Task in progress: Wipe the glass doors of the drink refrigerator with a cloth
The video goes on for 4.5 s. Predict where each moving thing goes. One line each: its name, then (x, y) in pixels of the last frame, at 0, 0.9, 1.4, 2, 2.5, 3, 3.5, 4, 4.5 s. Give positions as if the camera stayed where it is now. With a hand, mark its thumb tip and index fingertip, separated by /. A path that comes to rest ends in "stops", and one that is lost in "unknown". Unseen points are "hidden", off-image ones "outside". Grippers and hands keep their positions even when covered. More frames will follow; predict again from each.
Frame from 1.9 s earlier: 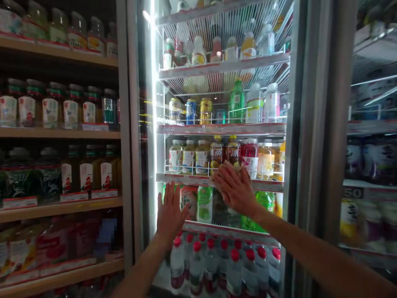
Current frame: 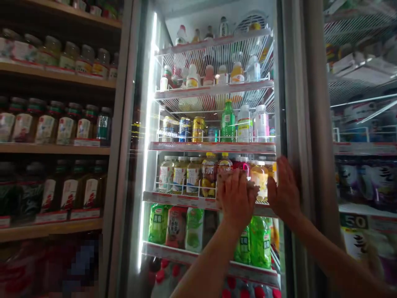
beige cleaning cloth: (233, 185) (210, 190) (179, 179) (183, 182) (211, 197) (208, 227) (195, 229) (173, 228) (188, 242)
left hand: (251, 191)/(244, 175) (221, 199)/(217, 180) (191, 185)/(183, 170) (192, 191)/(189, 174) (216, 204)/(216, 187) (211, 233)/(212, 215) (204, 239)/(201, 218) (182, 235)/(172, 218) (196, 254)/(193, 236)
right hand: (269, 180)/(277, 160) (263, 184)/(265, 167) (259, 186)/(265, 167) stops

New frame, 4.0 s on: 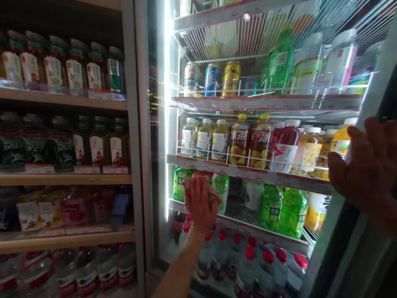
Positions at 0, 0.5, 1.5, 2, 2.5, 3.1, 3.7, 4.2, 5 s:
beige cleaning cloth: (201, 190) (217, 205) (238, 185) (251, 175) (245, 151) (247, 125) (224, 107) (208, 104) (215, 148)
left hand: (211, 197)/(201, 181) (226, 216)/(224, 200) (247, 195)/(248, 175) (254, 187)/(260, 166) (256, 164)/(259, 142) (257, 139)/(256, 116) (243, 120)/(237, 98) (240, 117)/(232, 94) (233, 162)/(231, 142)

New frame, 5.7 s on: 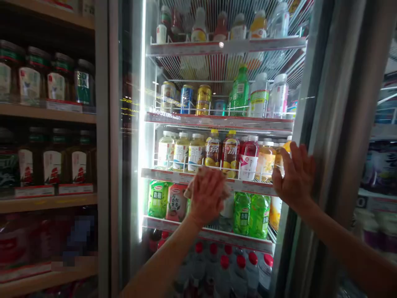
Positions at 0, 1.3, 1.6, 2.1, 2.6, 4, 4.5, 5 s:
beige cleaning cloth: (205, 184) (137, 212) (176, 197) (166, 168) (153, 144) (179, 135) (186, 142) (183, 167)
left hand: (214, 191)/(215, 173) (156, 208)/(141, 198) (187, 204)/(186, 189) (182, 178)/(181, 162) (182, 151)/(172, 135) (205, 144)/(196, 125) (203, 150)/(198, 131) (191, 171)/(185, 153)

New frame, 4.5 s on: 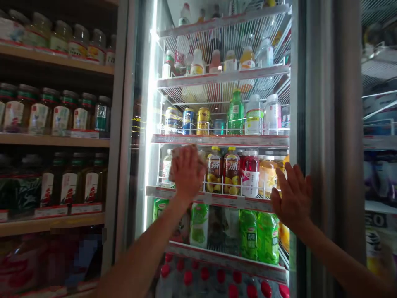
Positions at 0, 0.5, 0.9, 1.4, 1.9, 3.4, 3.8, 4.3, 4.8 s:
beige cleaning cloth: (188, 161) (186, 185) (208, 186) (256, 143) (276, 166) (230, 267) (227, 253) (287, 290) (263, 266)
left hand: (204, 168)/(198, 151) (193, 188)/(187, 171) (184, 178)/(193, 166) (189, 184)/(178, 167) (190, 184)/(178, 167) (192, 247)/(193, 227) (191, 256)/(193, 235) (201, 267)/(205, 244) (204, 258)/(207, 235)
right hand: (273, 187)/(278, 167) (273, 187)/(278, 168) (211, 213)/(203, 196) (246, 174)/(238, 160) (263, 188)/(259, 175) (241, 284)/(225, 269) (236, 279)/(220, 262) (280, 296)/(266, 271) (263, 270)/(251, 249)

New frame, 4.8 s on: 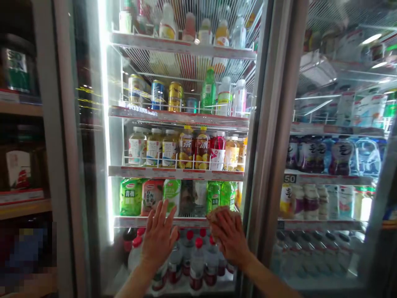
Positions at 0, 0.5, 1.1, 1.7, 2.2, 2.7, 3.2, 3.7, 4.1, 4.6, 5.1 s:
beige cleaning cloth: (221, 219) (191, 223) (177, 175) (122, 202) (97, 245) (165, 225) (194, 203) (248, 122) (229, 114) (246, 108) (198, 134)
left hand: (174, 223)/(176, 205) (162, 222)/(163, 204) (126, 234)/(126, 216) (73, 251)/(70, 229) (35, 271)/(25, 246) (115, 234)/(114, 214) (158, 204)/(157, 185) (163, 173)/(160, 157) (162, 174)/(159, 157) stops
right hand: (221, 222)/(213, 210) (197, 232)/(185, 225) (171, 207)/(161, 195) (124, 227)/(109, 217) (102, 259)/(90, 253) (173, 234)/(160, 227) (200, 212)/(188, 206) (228, 139)/(230, 124) (211, 134)/(210, 118) (224, 129)/(227, 110) (200, 141)/(196, 124)

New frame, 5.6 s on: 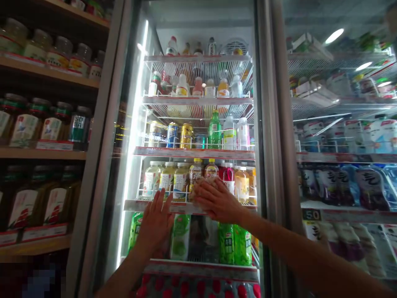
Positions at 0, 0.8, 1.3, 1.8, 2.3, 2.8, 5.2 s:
beige cleaning cloth: (204, 190) (211, 196) (220, 202) (244, 151) (228, 147) (193, 171) (190, 97)
left hand: (174, 212)/(173, 194) (174, 213)/(172, 195) (174, 214)/(172, 195) (173, 214)/(172, 196) (174, 214)/(172, 197) (174, 216)/(172, 198) (138, 103)/(132, 89)
right hand: (207, 198)/(196, 185) (218, 202)/(207, 188) (226, 212)/(214, 198) (228, 175)/(229, 157) (217, 165)/(216, 149) (196, 176)/(188, 163) (192, 108)/(187, 90)

